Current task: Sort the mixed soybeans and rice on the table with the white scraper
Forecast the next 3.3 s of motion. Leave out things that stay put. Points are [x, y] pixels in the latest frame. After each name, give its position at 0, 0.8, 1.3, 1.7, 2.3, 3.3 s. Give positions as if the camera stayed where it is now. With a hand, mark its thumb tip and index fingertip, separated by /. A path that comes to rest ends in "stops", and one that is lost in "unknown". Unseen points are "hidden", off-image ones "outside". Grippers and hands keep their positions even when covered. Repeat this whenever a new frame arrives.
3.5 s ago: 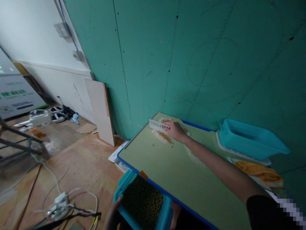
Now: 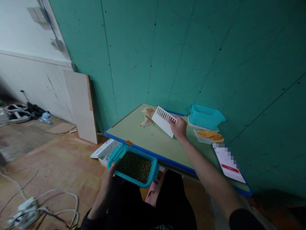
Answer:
white slotted scraper: [164, 121] [162, 127] [153, 121] [146, 120] [138, 120] [162, 137]
teal container of beans: hidden [133, 166] [130, 166] [128, 166] [125, 167] [131, 168]
right hand: [168, 119]/[169, 119] [166, 123]/[166, 123] [157, 121]/[157, 120] [150, 119]/[150, 118] [141, 118]/[142, 118] [165, 135]/[168, 135]

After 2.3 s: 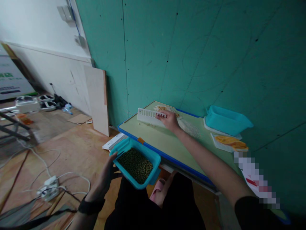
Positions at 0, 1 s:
white slotted scraper: [152, 118] [176, 138]
right hand: [155, 116]/[156, 116] [181, 136]/[183, 137]

